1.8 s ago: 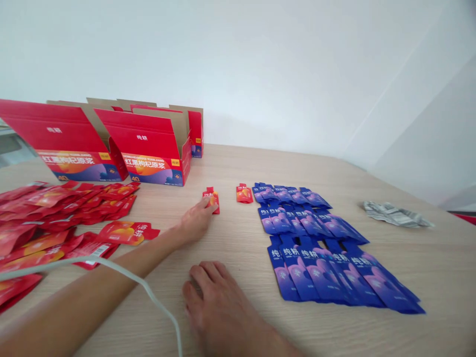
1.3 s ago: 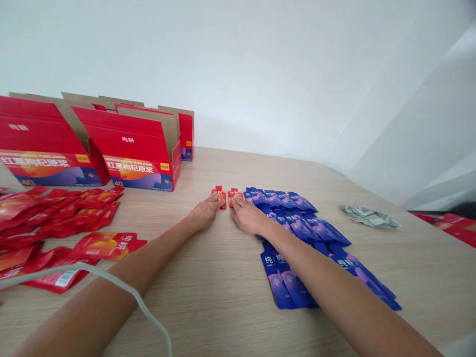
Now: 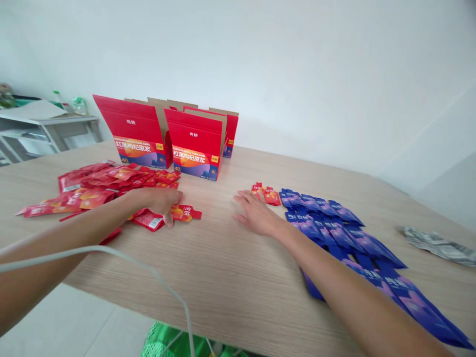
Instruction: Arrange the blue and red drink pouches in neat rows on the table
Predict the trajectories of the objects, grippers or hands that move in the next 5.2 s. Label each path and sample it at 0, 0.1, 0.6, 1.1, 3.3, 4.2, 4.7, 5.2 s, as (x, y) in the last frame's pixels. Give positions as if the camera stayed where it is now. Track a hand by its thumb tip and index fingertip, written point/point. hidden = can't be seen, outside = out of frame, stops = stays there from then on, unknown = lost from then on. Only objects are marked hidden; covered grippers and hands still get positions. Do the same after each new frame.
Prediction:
red drink pouch: (181, 212) (187, 211) (238, 196) (246, 186) stops
red drink pouch: hidden hidden hidden hidden (178, 177) (225, 189) (231, 184) (233, 184)
left hand: (172, 227)/(177, 208) (175, 224)/(181, 205) (233, 202)/(232, 190) (235, 196)/(245, 194) (179, 183)/(177, 181) (222, 197)/(225, 197) (229, 192)/(233, 192) (226, 195)/(230, 188)
right hand: (238, 216)/(233, 200) (231, 216)/(227, 202) (244, 186)/(244, 191) (247, 176)/(250, 175) (250, 215)/(252, 191) (229, 208)/(224, 197) (232, 202)/(229, 193) (235, 209)/(229, 193)

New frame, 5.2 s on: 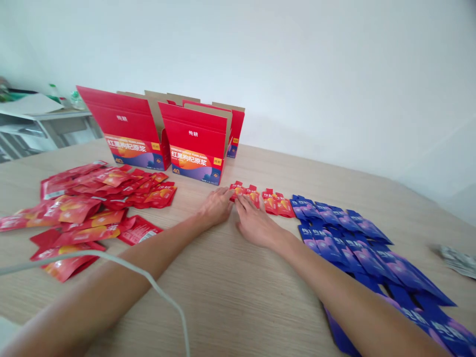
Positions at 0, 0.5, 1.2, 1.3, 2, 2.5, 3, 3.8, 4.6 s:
red drink pouch: hidden (164, 189) (257, 233) (267, 244) (297, 243) (298, 244) (300, 251) stops
red drink pouch: (140, 232) (140, 232) (140, 232) (140, 232) (140, 232) (140, 232) (151, 238) (279, 262) (267, 234)
left hand: (228, 203)/(234, 195) (171, 200)/(168, 196) (231, 241)/(239, 234) (257, 265)/(265, 251) (285, 256)/(288, 252) (273, 260)/(281, 243) (137, 236)/(164, 229) (263, 272)/(296, 275) (264, 246)/(268, 245)
right hand: (239, 221)/(232, 201) (228, 242)/(219, 215) (250, 214)/(244, 219) (262, 225)/(258, 223) (293, 222)/(287, 220) (290, 247)/(287, 251) (271, 251)/(262, 233) (268, 231)/(269, 227) (285, 230)/(284, 229)

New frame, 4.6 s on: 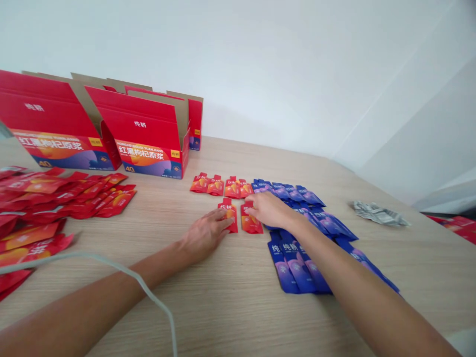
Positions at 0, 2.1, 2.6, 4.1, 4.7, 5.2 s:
red drink pouch: hidden (68, 186) (199, 222) (212, 215) stops
red drink pouch: hidden hidden hidden (133, 183) (167, 199) (189, 221)
left hand: (228, 229)/(232, 228) (98, 192)/(105, 199) (204, 251)/(206, 254) (141, 189)/(136, 184) (163, 198)/(174, 199) (174, 240)/(195, 227)
right hand: (245, 211)/(245, 211) (226, 247)/(218, 237) (203, 213)/(203, 213) (220, 210)/(217, 193) (214, 205)/(210, 198) (193, 199)/(194, 196)

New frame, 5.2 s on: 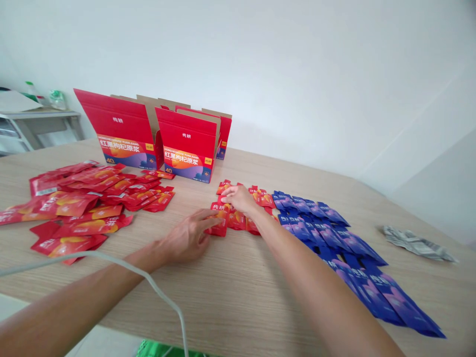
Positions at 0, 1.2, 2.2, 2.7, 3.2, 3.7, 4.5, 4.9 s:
red drink pouch: hidden hidden (240, 222) (242, 219) (256, 205) (263, 197) stops
red drink pouch: hidden hidden hidden (164, 173) (164, 173) (164, 173) (161, 178) (182, 180)
right hand: (221, 201)/(221, 198) (237, 211)/(230, 208) (230, 209)/(238, 210) (226, 219)/(241, 226) unknown

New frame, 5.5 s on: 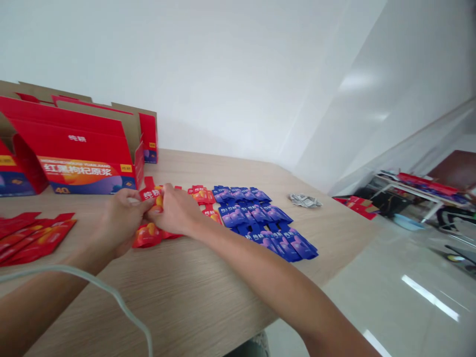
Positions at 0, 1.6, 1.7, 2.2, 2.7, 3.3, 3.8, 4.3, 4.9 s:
red drink pouch: (152, 198) (168, 197) (165, 198) (160, 201) stops
red drink pouch: hidden hidden hidden (9, 232) (100, 212) (132, 211) (169, 197) (168, 200) (158, 200)
left hand: (168, 195)/(146, 198) (159, 273)/(175, 264) (143, 255)/(157, 249) (45, 212)/outside (111, 202)/(95, 203) (113, 212)/(108, 211) (99, 214)/(97, 204) (82, 209)/(81, 198) (50, 245)/(11, 238)
right hand: (143, 214)/(159, 199) (174, 197)/(186, 194) (174, 198)/(188, 195) (185, 208)/(194, 207) (148, 208)/(158, 209) (122, 210)/(141, 209) (157, 196)/(167, 189) (157, 199)/(167, 192) (147, 199)/(163, 193)

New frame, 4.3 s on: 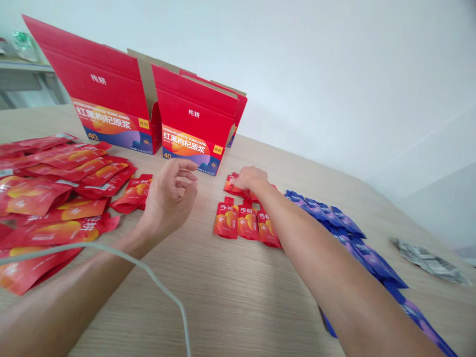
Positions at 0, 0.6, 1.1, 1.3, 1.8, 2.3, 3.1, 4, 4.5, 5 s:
red drink pouch: hidden (118, 206) (184, 203) (217, 201) (237, 209) (229, 209) (291, 219) (285, 232) (283, 237) (293, 240)
red drink pouch: (134, 194) (134, 194) (134, 194) (134, 194) (134, 194) (134, 194) (134, 194) (140, 195) (143, 195) (131, 173)
left hand: (193, 181)/(193, 170) (160, 197)/(143, 185) unknown
right hand: (232, 183)/(241, 178) (231, 183)/(244, 181) (258, 182)/(267, 186) (251, 190)/(258, 201) (224, 218)/(228, 218) (219, 216)/(234, 213) (278, 215)/(287, 213) (268, 216)/(283, 216) (265, 217)/(276, 213) (285, 213)/(292, 212)

